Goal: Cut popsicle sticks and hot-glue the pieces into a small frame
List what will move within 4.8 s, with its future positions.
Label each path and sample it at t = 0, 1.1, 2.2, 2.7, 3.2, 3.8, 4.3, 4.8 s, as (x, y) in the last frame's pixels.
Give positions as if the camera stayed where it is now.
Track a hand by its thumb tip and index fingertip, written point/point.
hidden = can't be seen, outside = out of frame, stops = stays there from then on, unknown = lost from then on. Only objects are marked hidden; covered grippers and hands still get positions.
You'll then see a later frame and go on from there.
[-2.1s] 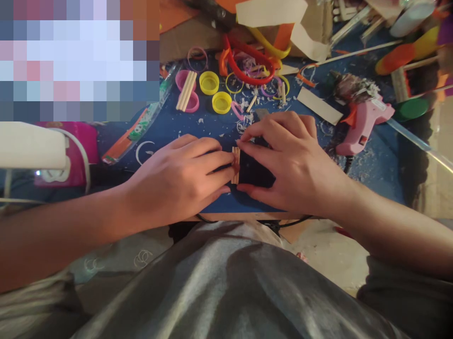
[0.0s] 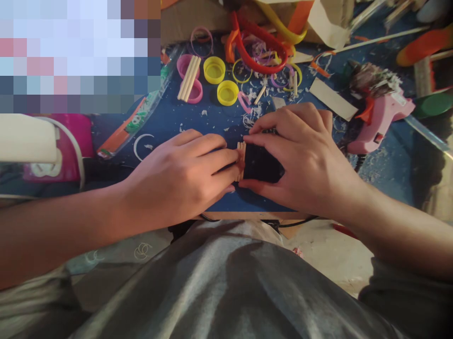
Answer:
red utility knife: hidden hidden (310, 134) (306, 148) (281, 144) (278, 149) (270, 152) (269, 153)
left hand: (234, 179)/(236, 177) (234, 179)/(239, 175) (233, 179)/(240, 169) (234, 179)/(234, 172) (233, 179)/(241, 167) (226, 182)/(241, 172) stops
right hand: (239, 176)/(244, 143) (244, 174)/(243, 149) (325, 153)/(304, 110) (299, 157)/(283, 139) (292, 156)/(269, 137) (292, 158)/(266, 141) (295, 161)/(263, 148) (284, 166)/(258, 146)

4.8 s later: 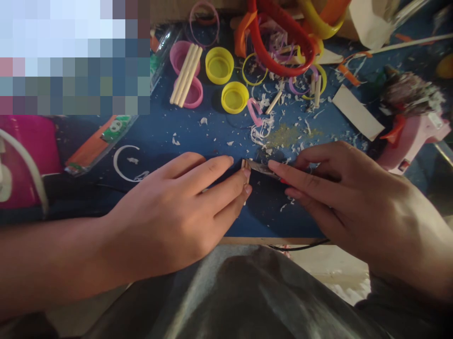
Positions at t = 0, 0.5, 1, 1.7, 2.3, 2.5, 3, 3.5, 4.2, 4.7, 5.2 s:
red utility knife: (280, 176) (285, 177) (302, 165) (292, 173) (293, 172) (287, 169) (288, 169) (293, 168) (295, 168) (284, 167) (282, 166)
left hand: (229, 206)/(243, 194) (234, 206)/(243, 192) (237, 204)/(244, 192) (236, 206)/(242, 194) (236, 201)/(243, 192) (238, 201)/(243, 190) (231, 200)/(239, 193) (239, 200)/(241, 193) (234, 200)/(244, 197) (237, 202)/(241, 196) (237, 205)/(243, 195)
right hand: (296, 192)/(268, 166) (292, 193)/(266, 170) (303, 177)/(286, 148) (301, 186)/(281, 167) (306, 185)/(282, 167) (305, 179)/(276, 166) (308, 178)/(278, 170) (311, 176)/(283, 174) (313, 178)/(287, 173) (313, 174)/(284, 174) unknown

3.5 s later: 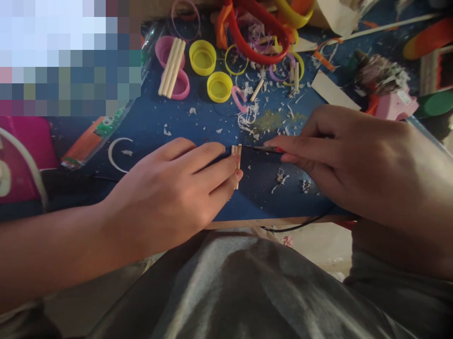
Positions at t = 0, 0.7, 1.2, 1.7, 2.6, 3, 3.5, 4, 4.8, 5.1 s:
red utility knife: (278, 150) (280, 149) (270, 149) (268, 149) (265, 148) (271, 147) (263, 148) (266, 147) (261, 147) (281, 144)

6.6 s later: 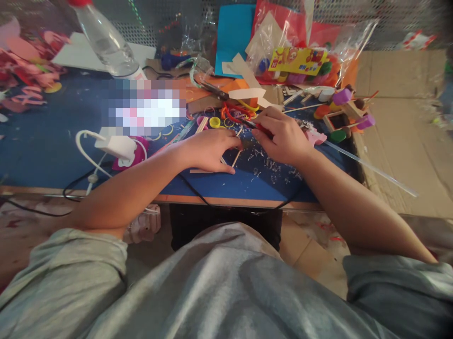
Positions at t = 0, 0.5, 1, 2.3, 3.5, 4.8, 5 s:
bundle of short wooden sticks: (236, 157) (247, 143) (251, 143) (224, 163) stops
red utility knife: (256, 127) (272, 131) (267, 135) (271, 129) (262, 138) stops
short wooden stick: hidden hidden hidden (229, 115) (240, 127) stops
left hand: (233, 171)/(240, 151) (250, 166)/(250, 128) (253, 170)/(255, 129) (236, 117)/(232, 125) (244, 134)/(244, 132) (241, 133)/(238, 136) (242, 132)/(238, 135)
right hand: (255, 132)/(246, 129) (255, 133)/(258, 133) (246, 152)/(253, 142) (272, 132)/(250, 131) (251, 147)/(244, 139) stops

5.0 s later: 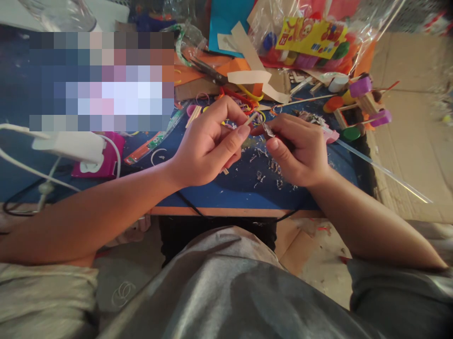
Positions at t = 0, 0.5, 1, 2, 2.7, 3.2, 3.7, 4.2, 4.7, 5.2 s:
red utility knife: (276, 139) (275, 139) (272, 139) (276, 137) (277, 127) (272, 137) (272, 137) (273, 137) (276, 138) (278, 138)
left hand: (255, 132)/(244, 134) (253, 134)/(243, 132) (256, 134)/(248, 136) (255, 128)/(253, 138) (253, 125)/(244, 138) (256, 133)/(247, 142) (257, 134)/(249, 142) (256, 136)/(258, 140) stops
right hand: (264, 148)/(253, 142) (263, 147)/(254, 143) (255, 154)/(253, 142) (256, 152)/(255, 140) (271, 135)/(258, 136) (263, 143)/(255, 143) (264, 143)/(255, 143) (261, 146)/(256, 144) (260, 150)/(255, 145) (261, 158)/(258, 145)

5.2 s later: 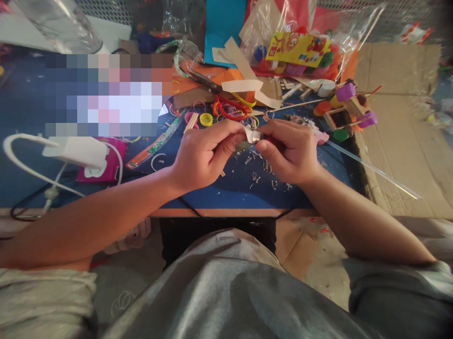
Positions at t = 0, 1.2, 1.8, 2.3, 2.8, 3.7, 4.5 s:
red utility knife: (268, 140) (266, 143) (267, 145) (268, 147) (268, 130) (285, 133) (270, 187)
short wooden stick: (243, 132) (243, 137) (245, 138) (245, 140) (244, 131) (247, 163) (246, 170)
left hand: (244, 139)/(252, 143) (245, 143)/(251, 147) (244, 144)/(251, 147) (246, 147)/(252, 148) (242, 142)/(246, 150) (246, 164)/(246, 166) (245, 171)/(240, 175)
right hand: (252, 159)/(251, 148) (248, 156)/(248, 150) (251, 154)/(249, 152) (252, 157)/(248, 153) (268, 127)/(255, 142) (271, 146)/(266, 132) (274, 193)/(255, 170)

